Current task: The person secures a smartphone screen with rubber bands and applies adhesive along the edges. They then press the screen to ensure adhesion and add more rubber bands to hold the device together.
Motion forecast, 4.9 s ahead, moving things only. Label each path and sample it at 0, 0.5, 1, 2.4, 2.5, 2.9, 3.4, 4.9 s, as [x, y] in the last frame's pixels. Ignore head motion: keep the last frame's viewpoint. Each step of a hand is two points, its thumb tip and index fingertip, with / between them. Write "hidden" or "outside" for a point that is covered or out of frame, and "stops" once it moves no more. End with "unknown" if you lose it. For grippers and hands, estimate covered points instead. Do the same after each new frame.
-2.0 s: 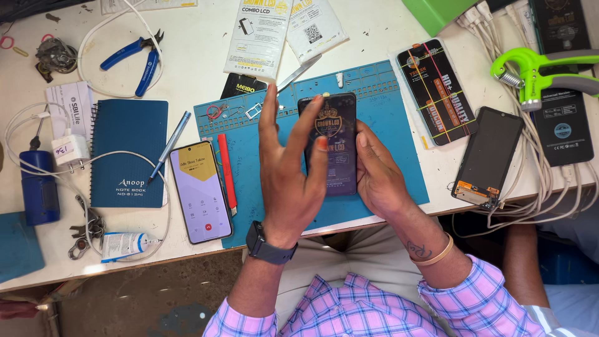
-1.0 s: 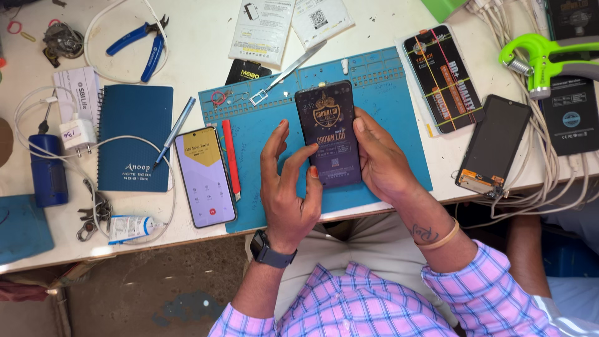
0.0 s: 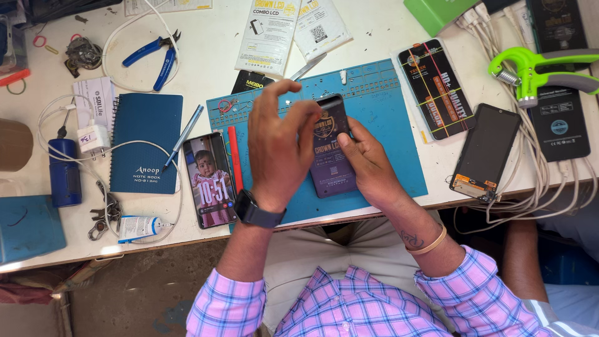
black smartphone with new screen: [329, 146] [328, 142] [327, 141] [330, 149] [331, 149] [328, 145] [335, 139] [336, 158]
printed clear protective film: [329, 146] [331, 179] [223, 301] hidden hidden hidden hidden hidden
pink rubber band: [226, 106] [226, 106] [226, 106] hidden hidden hidden [264, 153] [290, 175]
left hand: [316, 114]/[313, 111] [328, 212]/[328, 209] [196, 287]/[195, 279] [228, 109]/[223, 113] [229, 109]/[223, 113] [225, 106]/[220, 107] [263, 162]/[258, 159] [285, 175]/[291, 172]
right hand: [342, 135]/[328, 118] [358, 121]/[330, 117] [354, 123]/[330, 115] [349, 132]/[328, 123] [348, 134]/[328, 123] [365, 119]/[328, 120] [363, 125]/[319, 122] [369, 148]/[319, 145]

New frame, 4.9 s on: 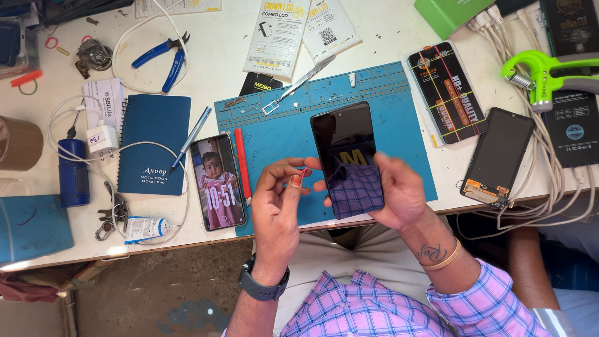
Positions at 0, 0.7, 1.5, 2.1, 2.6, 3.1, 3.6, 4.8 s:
black smartphone with new screen: [347, 160] [347, 161] [388, 178] [352, 190] [348, 175] [370, 138] [354, 150] [360, 191]
pink rubber band: [301, 176] [303, 174] [335, 195] [268, 174] [304, 155] [325, 151] [361, 189] [349, 157]
left hand: [297, 176]/[302, 173] [298, 176]/[302, 173] [307, 191]/[320, 204] [280, 178]/[286, 154] [325, 167]/[314, 150] [311, 173]/[291, 176] [387, 210]/[352, 141] [321, 171]/[319, 144]
right hand: [381, 149]/[331, 147] [382, 146]/[331, 145] [418, 179]/[376, 166] [361, 189]/[331, 180] [345, 178]/[335, 151] [361, 147]/[358, 108] [350, 141]/[343, 110] [358, 173]/[332, 161]

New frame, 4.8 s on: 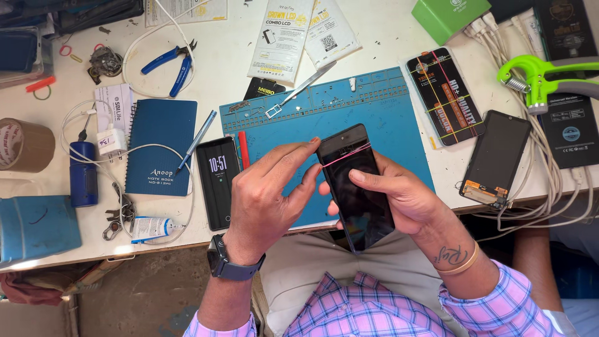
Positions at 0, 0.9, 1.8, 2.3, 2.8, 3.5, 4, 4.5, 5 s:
black smartphone with new screen: [357, 188] [326, 224] [351, 152] [349, 153] [351, 156] [347, 176] [367, 142] [349, 163] [336, 179]
pink rubber band: [346, 155] [309, 211] [352, 120] [350, 121] [352, 128] [342, 142] [398, 107] hidden hidden
yellow rubber band: hidden hidden hidden hidden [322, 152] [300, 172] [327, 186] [319, 185] [323, 171]
left hand: [318, 167]/[317, 140] [345, 155]/[321, 188] [237, 162]/[236, 164] [247, 150]/[242, 151] [319, 159]/[317, 153] [286, 178]/[308, 164] [337, 186]/[331, 163] [325, 194]/[329, 170] [360, 208]/[322, 154]
right hand: [355, 170]/[330, 160] [320, 227]/[305, 227] [351, 136]/[336, 126] [351, 136]/[335, 127] [330, 162]/[336, 135] [337, 185]/[323, 166] [375, 133]/[380, 114] [355, 167]/[353, 119] [352, 181]/[332, 165]

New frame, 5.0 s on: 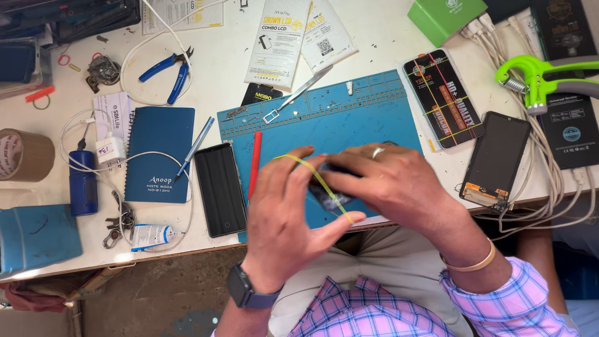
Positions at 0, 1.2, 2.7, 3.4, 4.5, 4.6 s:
black smartphone with new screen: [332, 185] [329, 207] [356, 199] [343, 160] [350, 163] [353, 162]
pink rubber band: hidden hidden [372, 233] [351, 194] [356, 197] [358, 197]
yellow rubber band: [318, 178] [334, 198] [340, 168] [333, 125] [345, 132] [348, 131]
left hand: [356, 213]/[317, 161] [353, 223]/[330, 179] [308, 178]/[303, 157] [234, 183]/[233, 172] [63, 64]/[55, 60] [90, 78]/[81, 79]
right hand: [349, 187]/[328, 171] [341, 225]/[330, 192] [373, 156]/[326, 172] [362, 106]/[319, 128] [375, 121]/[329, 131] [375, 123]/[332, 131]

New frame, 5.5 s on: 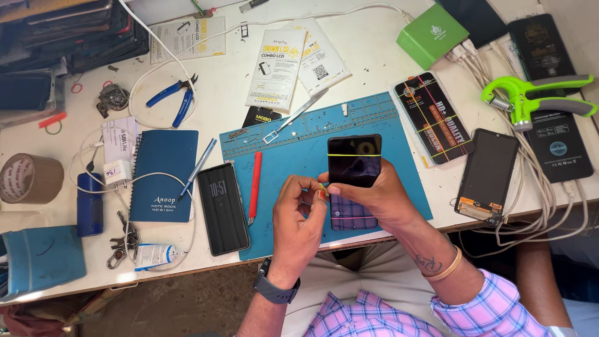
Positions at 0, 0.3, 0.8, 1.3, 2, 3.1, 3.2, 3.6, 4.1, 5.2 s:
black smartphone with new screen: [355, 183] [355, 185] [431, 231] [357, 191] [318, 168] [351, 138] [333, 153] [357, 164] [345, 249] [352, 171]
pink rubber band: [354, 218] [351, 220] [357, 225] [364, 231] hidden [345, 175] [333, 191] [341, 203] hidden [355, 209]
yellow rubber band: [354, 155] [355, 160] [354, 167] [353, 174] [318, 165] [351, 116] [331, 126] [360, 150] [339, 253] [350, 136]
yellow rubber band: [323, 188] [323, 184] [390, 285] [324, 214] [281, 167] [361, 193] [354, 189] [315, 211] [330, 243] [352, 169]
left hand: [323, 191]/[321, 190] [322, 192]/[318, 190] [353, 291]/[347, 298] [305, 223]/[333, 221] [302, 174]/[286, 153] [376, 273]/[384, 250] [387, 248]/[401, 227] [327, 232]/[314, 171] [346, 307]/[348, 210] [318, 182]/[317, 173]
right hand: [333, 188]/[337, 165] [332, 188]/[336, 173] [443, 275]/[415, 256] [354, 211]/[340, 185] [316, 190]/[306, 179] [332, 148]/[326, 140] [322, 166]/[316, 153] [344, 191]/[331, 163] [365, 228]/[344, 218] [380, 147]/[330, 157]

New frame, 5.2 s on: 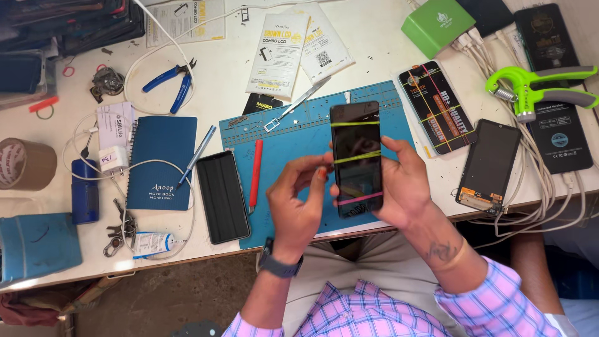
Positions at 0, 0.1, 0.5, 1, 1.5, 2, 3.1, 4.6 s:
black smartphone with new screen: [357, 159] [353, 149] [348, 142] [345, 146] [330, 169] [326, 169] [339, 160] [352, 140]
pink rubber band: [359, 198] [355, 187] [350, 178] [347, 182] [347, 199] [340, 200] [354, 191] [355, 174]
yellow rubber band: [355, 124] [352, 116] [347, 111] [344, 115] [314, 145] [314, 147] [326, 129] [350, 110]
yellow rubber band: [357, 157] [353, 147] [349, 141] [346, 147] [330, 171] [327, 173] [339, 156] [352, 138]
blue and white glue tube: [153, 244] [153, 244] [153, 244] [153, 244] [153, 244] [153, 244] [135, 236] [308, 190]
left hand: [322, 170]/[321, 161] [323, 162]/[319, 150] [320, 156]/[321, 147] [315, 157]/[319, 152] [277, 127]/[323, 117] [274, 113]/[330, 120] [147, 234]/[135, 219] [296, 185]/[301, 165]
right hand: [385, 135]/[334, 145] [380, 133]/[332, 138] [374, 132]/[325, 131] [374, 141]/[327, 140] [362, 127]/[307, 169] [357, 132]/[333, 133] [365, 130]/[330, 139] [391, 125]/[345, 121]

